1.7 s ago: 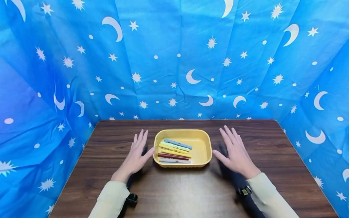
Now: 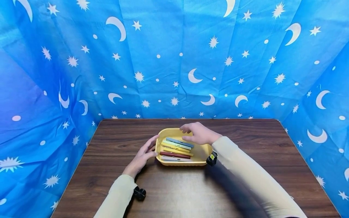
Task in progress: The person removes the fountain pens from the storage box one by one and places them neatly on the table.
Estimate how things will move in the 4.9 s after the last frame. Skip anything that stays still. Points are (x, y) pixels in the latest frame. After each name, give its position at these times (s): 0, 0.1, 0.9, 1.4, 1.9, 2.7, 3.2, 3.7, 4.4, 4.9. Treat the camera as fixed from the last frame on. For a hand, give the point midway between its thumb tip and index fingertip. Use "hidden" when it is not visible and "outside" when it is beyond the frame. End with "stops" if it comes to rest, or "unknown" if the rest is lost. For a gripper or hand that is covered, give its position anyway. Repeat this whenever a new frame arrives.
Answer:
light blue fountain pen: (181, 142) (181, 142) (181, 142) (179, 142) (179, 142) (180, 139) (182, 139) (192, 135) (214, 130) (227, 131)
right hand: (173, 133) (173, 134) (172, 141) (176, 142) (178, 144) (179, 139) (181, 136) (191, 134) (214, 130) (227, 132)

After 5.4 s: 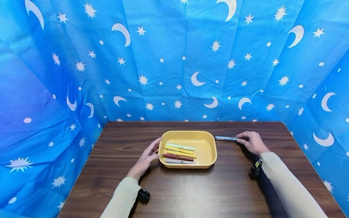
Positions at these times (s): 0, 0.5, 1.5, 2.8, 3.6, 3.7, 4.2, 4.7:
right hand: (228, 138) (227, 139) (226, 138) (221, 128) (199, 125) (197, 124) (183, 125) (175, 128)

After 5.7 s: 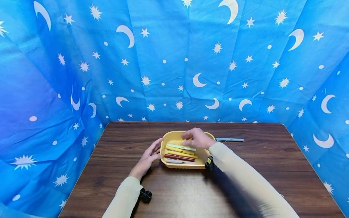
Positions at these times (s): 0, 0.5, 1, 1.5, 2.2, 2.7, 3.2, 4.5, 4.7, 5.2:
pale green fountain pen: (182, 147) (182, 147) (181, 147) (181, 147) (183, 146) (184, 145) (184, 143) (192, 140) (196, 139) (201, 139)
right hand: (174, 139) (174, 144) (177, 147) (180, 147) (183, 146) (182, 144) (183, 142) (189, 139) (192, 139) (198, 140)

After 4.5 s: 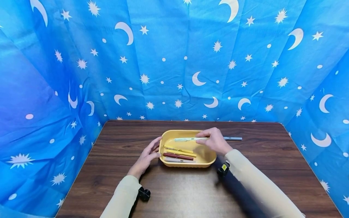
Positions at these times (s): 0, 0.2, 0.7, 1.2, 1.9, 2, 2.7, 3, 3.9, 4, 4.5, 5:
pale green fountain pen: (191, 139) (195, 138) (200, 138) (210, 137) (225, 138) (228, 138) (233, 143) (232, 144) stops
right hand: (188, 138) (191, 138) (197, 139) (206, 137) (221, 138) (224, 138) (229, 142) (227, 143) stops

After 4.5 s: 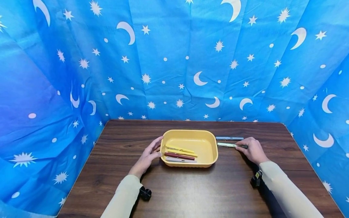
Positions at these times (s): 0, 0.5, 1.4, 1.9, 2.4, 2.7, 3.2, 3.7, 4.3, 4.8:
right hand: (227, 145) (226, 144) (226, 144) (227, 144) (230, 135) (228, 126) (208, 125) (190, 128) (179, 134) (176, 140)

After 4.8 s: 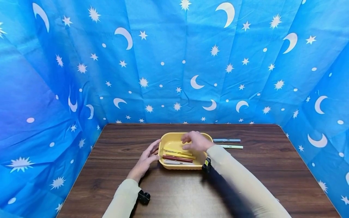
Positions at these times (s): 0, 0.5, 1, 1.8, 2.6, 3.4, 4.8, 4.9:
yellow fountain pen: (178, 152) (178, 152) (177, 153) (178, 152) (183, 146) (194, 146) (229, 143) (231, 144)
right hand: (174, 143) (176, 150) (176, 152) (177, 150) (181, 145) (193, 146) (228, 145) (229, 146)

